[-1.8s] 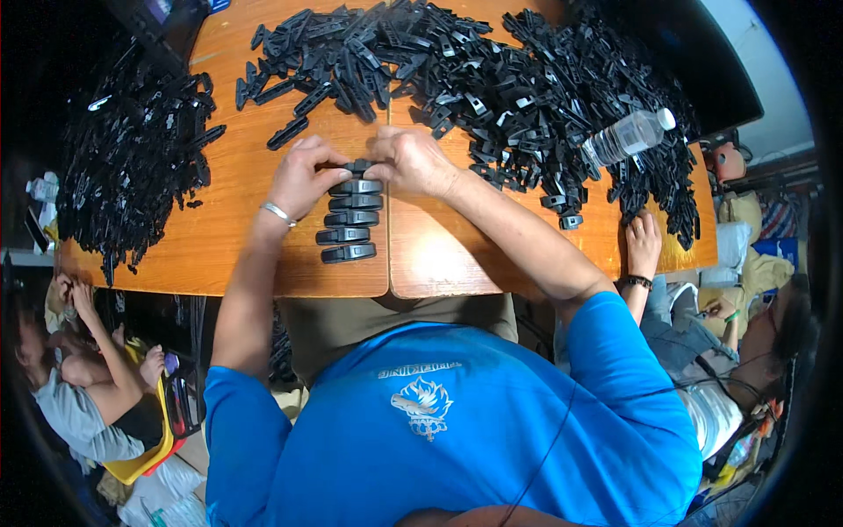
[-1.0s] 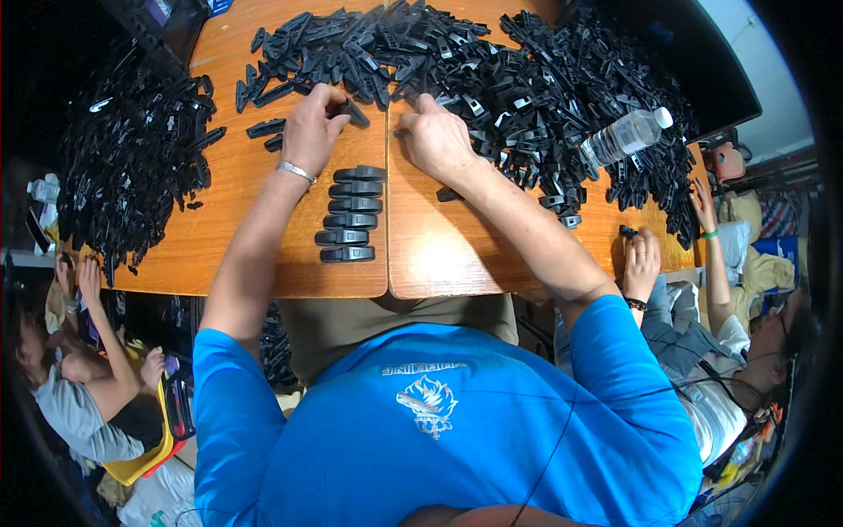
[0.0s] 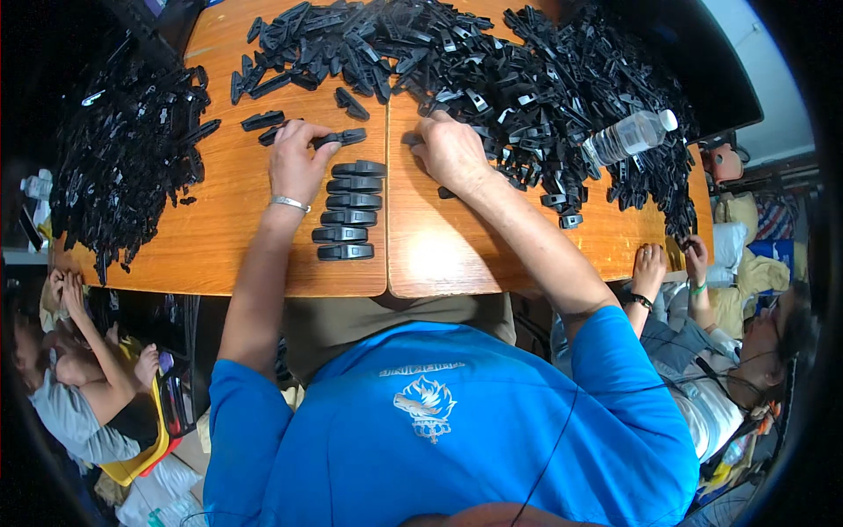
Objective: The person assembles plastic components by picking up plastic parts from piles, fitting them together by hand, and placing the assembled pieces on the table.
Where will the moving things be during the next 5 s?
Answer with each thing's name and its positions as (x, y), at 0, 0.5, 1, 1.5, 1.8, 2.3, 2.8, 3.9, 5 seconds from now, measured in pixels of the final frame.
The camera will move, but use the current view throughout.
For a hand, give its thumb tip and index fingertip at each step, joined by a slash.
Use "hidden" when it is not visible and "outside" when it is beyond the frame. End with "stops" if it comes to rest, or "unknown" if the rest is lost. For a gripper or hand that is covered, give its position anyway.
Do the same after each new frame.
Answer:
black assembled clip: (345, 250) (345, 250) (345, 250) (290, 281) hidden hidden hidden hidden hidden
black assembled clip: (340, 233) (340, 233) (340, 233) (295, 267) hidden hidden hidden hidden hidden
black assembled clip: (348, 217) (348, 217) (348, 217) (298, 252) hidden hidden hidden hidden hidden
black clip body: (341, 137) (352, 142) (357, 152) (278, 214) hidden hidden hidden hidden hidden
black clip body: (270, 134) (270, 134) (270, 134) (270, 134) (270, 134) (278, 134) (306, 161) (327, 215) (339, 240)
small black clip lever: (412, 138) (381, 135) hidden hidden hidden hidden hidden hidden hidden
small black clip lever: (445, 192) (445, 192) (445, 192) (445, 192) (445, 192) (451, 186) (437, 182) (350, 205) hidden
left hand: (332, 146)/(326, 137) (348, 149)/(340, 141) (359, 193)/(347, 144) (302, 282)/(289, 243) (220, 355)/(207, 343) (269, 152)/(266, 135) (301, 162)/(298, 158) (324, 226)/(318, 208) (263, 140)/(259, 120)
right hand: (417, 149)/(422, 136) (380, 147)/(381, 128) (378, 148)/(380, 140) (293, 219)/(293, 209) (263, 321)/(258, 309) (457, 192)/(446, 174) (448, 195)/(439, 179) (356, 219)/(352, 199) (448, 189)/(438, 171)

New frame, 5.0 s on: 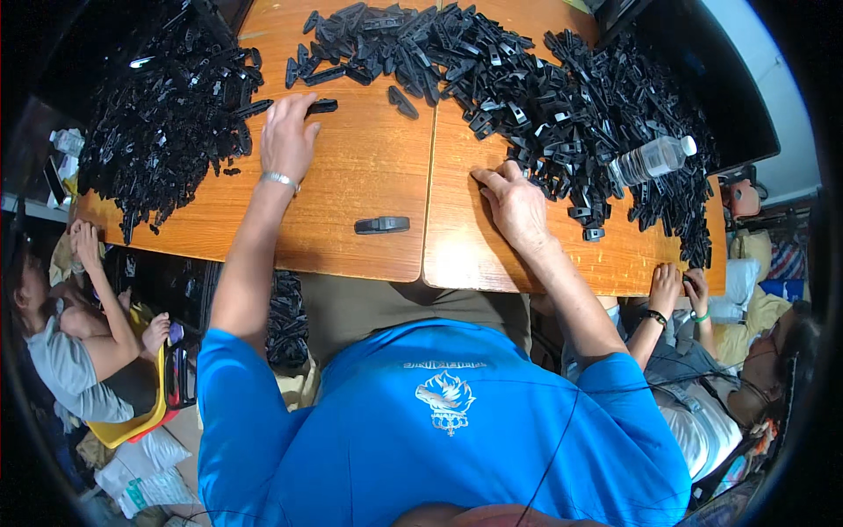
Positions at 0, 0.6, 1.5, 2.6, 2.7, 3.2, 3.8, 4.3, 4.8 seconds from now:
black clip body: (320, 107) (355, 158) (347, 166) (382, 196) stops
black clip body: (402, 101) (402, 101) (402, 101) (382, 112) (384, 123) (380, 151) (380, 151) (378, 150) (397, 179)
small black clip lever: (485, 183) (466, 177) (362, 164) hidden hidden hidden hidden hidden hidden
small black clip lever: hidden hidden hidden (456, 144) (455, 144) (437, 143) (418, 148) (394, 150) hidden
left hand: (318, 123)/(317, 104) (351, 169)/(341, 165) (349, 179)/(343, 169) (387, 120)/(383, 96) (390, 127)/(383, 99) (373, 160)/(369, 147) (376, 161)/(370, 151) (380, 162)/(374, 151) (392, 123)/(401, 107)
right hand: (486, 191)/(478, 174) (479, 184)/(473, 173) (360, 173)/(362, 162) (472, 150)/(467, 136) (470, 153)/(460, 136) (435, 154)/(435, 140) (425, 164)/(427, 147) (398, 161)/(401, 150) (478, 138)/(474, 123)

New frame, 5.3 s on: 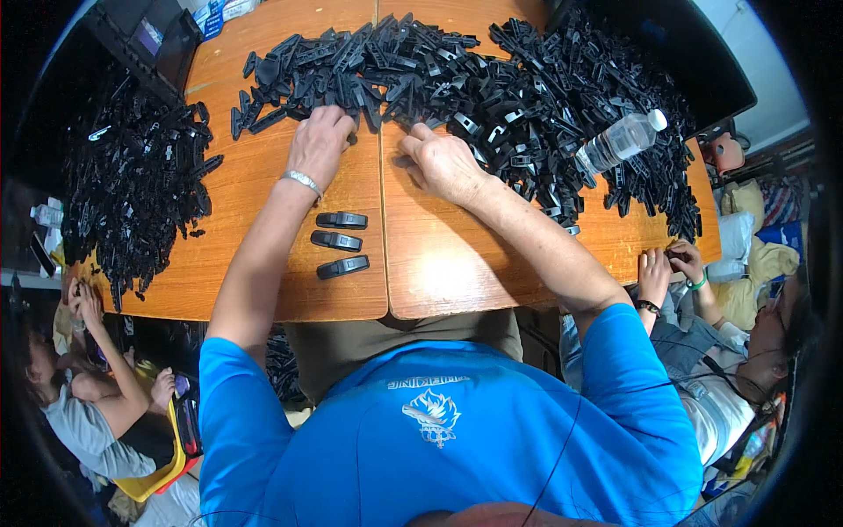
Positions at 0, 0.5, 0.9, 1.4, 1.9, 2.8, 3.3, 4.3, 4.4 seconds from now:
black clip body: (350, 137) (349, 169) (331, 176) (326, 186) (325, 179) (341, 183) (353, 208) stops
black clip body: hidden (355, 127) (355, 127) (355, 127) (355, 127) (355, 127) (355, 127) (326, 147) (321, 155)
small black clip lever: (404, 161) (383, 169) (392, 170) (360, 173) (346, 175) hidden hidden hidden hidden
small black clip lever: hidden hidden hidden (436, 162) (436, 162) (436, 162) (424, 170) (402, 186) (402, 189)
left hand: (342, 139)/(350, 127) (352, 169)/(354, 157) (325, 178)/(319, 164) (334, 192)/(328, 183) (333, 190)/(327, 182) (344, 193)/(338, 185) (342, 183)/(339, 168) (314, 146)/(313, 144) (308, 147)/(305, 145)
right hand: (417, 166)/(413, 152) (383, 182)/(390, 167) (404, 168)/(394, 147) (365, 182)/(360, 163) (352, 182)/(351, 169) (366, 188)/(365, 173) (419, 184)/(411, 168) (422, 192)/(399, 180) (420, 192)/(402, 180)

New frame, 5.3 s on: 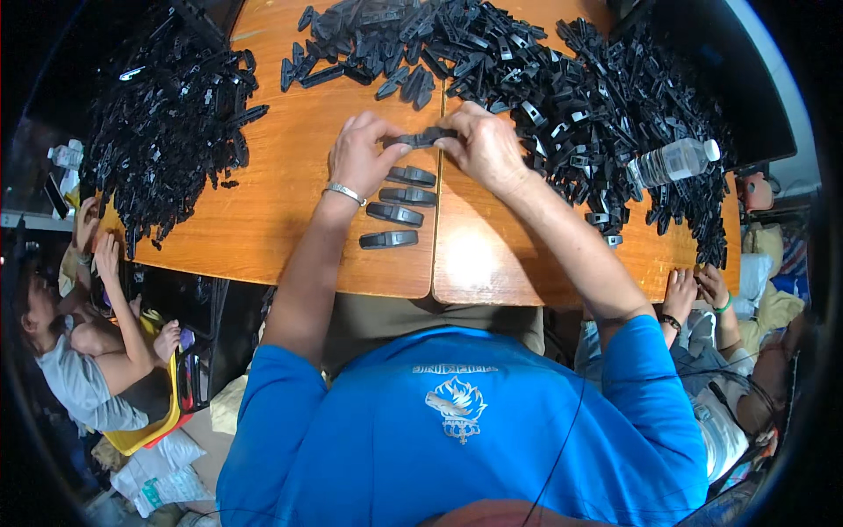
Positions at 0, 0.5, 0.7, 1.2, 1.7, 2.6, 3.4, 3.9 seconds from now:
black clip body: (403, 140) (407, 138) (429, 164) (430, 175) stops
black clip body: hidden hidden hidden (427, 94) (421, 115) (416, 137) (417, 167) (417, 167)
black clip body: hidden hidden hidden hidden (420, 85) (420, 85) (427, 83) (429, 118)
small black clip lever: hidden hidden hidden (464, 103) (461, 111) (445, 133) hidden hidden
left hand: (404, 150)/(399, 141) (403, 152)/(398, 141) (403, 159)/(404, 145) (415, 107)/(412, 96) (418, 123)/(407, 112) (415, 146)/(411, 135) (414, 95)/(410, 85) (410, 122)/(405, 118)
right hand: (443, 148)/(446, 131) (422, 152)/(420, 135) (439, 173)/(437, 157) (476, 126)/(473, 117) (466, 120)/(471, 108) (453, 141)/(450, 129) (476, 130)/(470, 122) (476, 144)/(470, 133)

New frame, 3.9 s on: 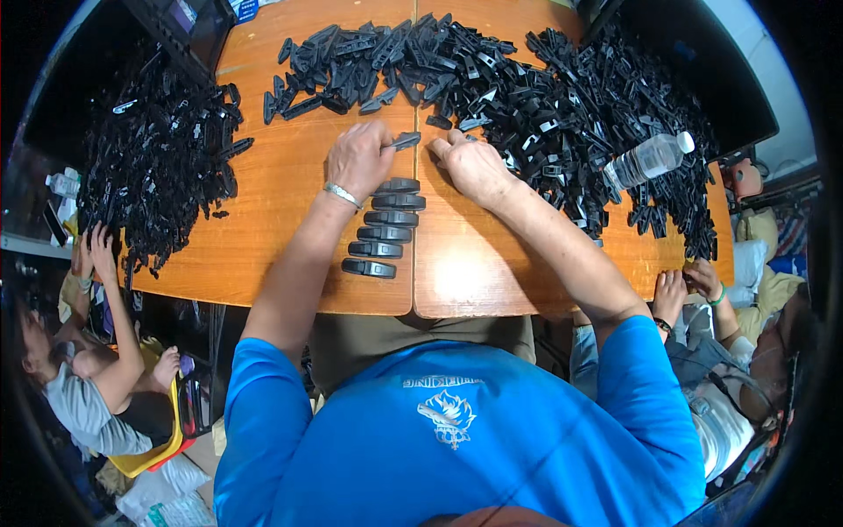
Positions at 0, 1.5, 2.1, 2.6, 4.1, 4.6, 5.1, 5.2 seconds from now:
black clip body: (369, 267) (369, 267) (369, 267) (369, 267) (369, 267) (290, 326) hidden hidden
black clip body: (375, 249) (375, 249) (375, 249) (375, 249) (375, 249) (283, 329) hidden hidden
black clip body: (385, 233) (385, 233) (385, 233) (385, 233) (385, 233) (283, 323) hidden hidden
black clip body: (391, 217) (391, 217) (391, 217) (391, 217) (391, 217) (282, 311) hidden hidden
black clip body: (399, 202) (399, 202) (399, 202) (399, 202) (399, 202) (290, 279) hidden hidden
black clip body: (396, 186) (396, 186) (396, 186) (396, 186) (396, 186) (296, 256) hidden hidden
black clip body: (403, 141) (392, 171) (392, 171) (392, 171) (392, 171) (294, 245) hidden hidden
black clip body: hidden hidden (392, 127) (390, 140) (405, 154) (299, 225) hidden hidden
left hand: (386, 146)/(380, 143) (378, 159)/(378, 143) (385, 136)/(390, 118) (381, 146)/(376, 134) (404, 213)/(389, 155) (317, 306)/(302, 275) (237, 367)/(224, 357) (238, 343)/(224, 330)
right hand: (450, 162)/(444, 152) (414, 158)/(415, 147) (433, 157)/(427, 141) (427, 152)/(426, 133) (412, 160)/(409, 146) (320, 238)/(308, 214) (335, 313)/(319, 302) (396, 272)/(382, 263)

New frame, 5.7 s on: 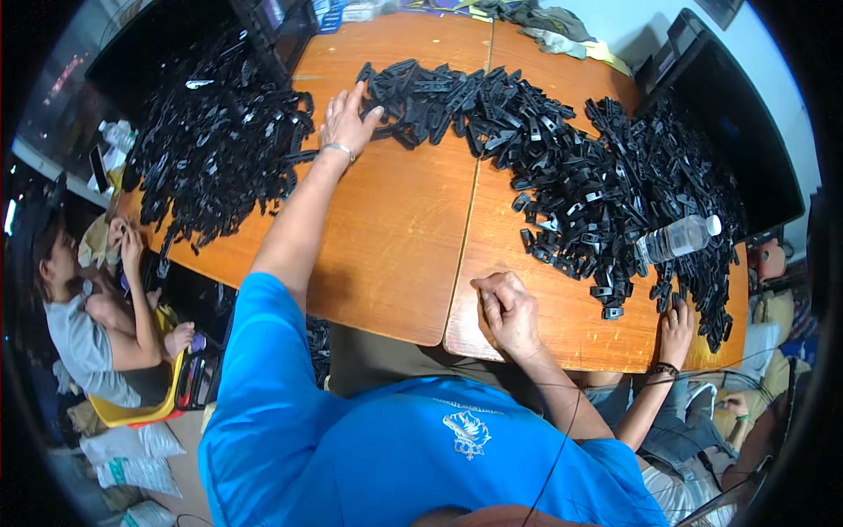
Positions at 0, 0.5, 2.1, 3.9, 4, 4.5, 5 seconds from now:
black clip body: hidden (426, 191) (408, 260) (423, 283) stops
black clip body: hidden hidden (402, 208) (418, 226) (418, 237) (426, 246) (420, 242)
bunch of black clip bodies: (378, 116) (426, 150) (404, 169) stops
small black clip lever: hidden hidden hidden hidden (462, 242) (457, 240) (443, 242)
left hand: (379, 113)/(360, 86) (422, 162)/(417, 133) (403, 265)/(400, 251) (415, 236)/(411, 230) (418, 241)/(420, 228) (409, 251)/(417, 234) (411, 248)/(405, 240)
right hand: (488, 293)/(480, 285) (488, 294)/(481, 287) (484, 273)/(488, 260) (478, 223)/(479, 212) (464, 243)/(462, 233) (461, 255)/(462, 240) (453, 250)/(448, 234)

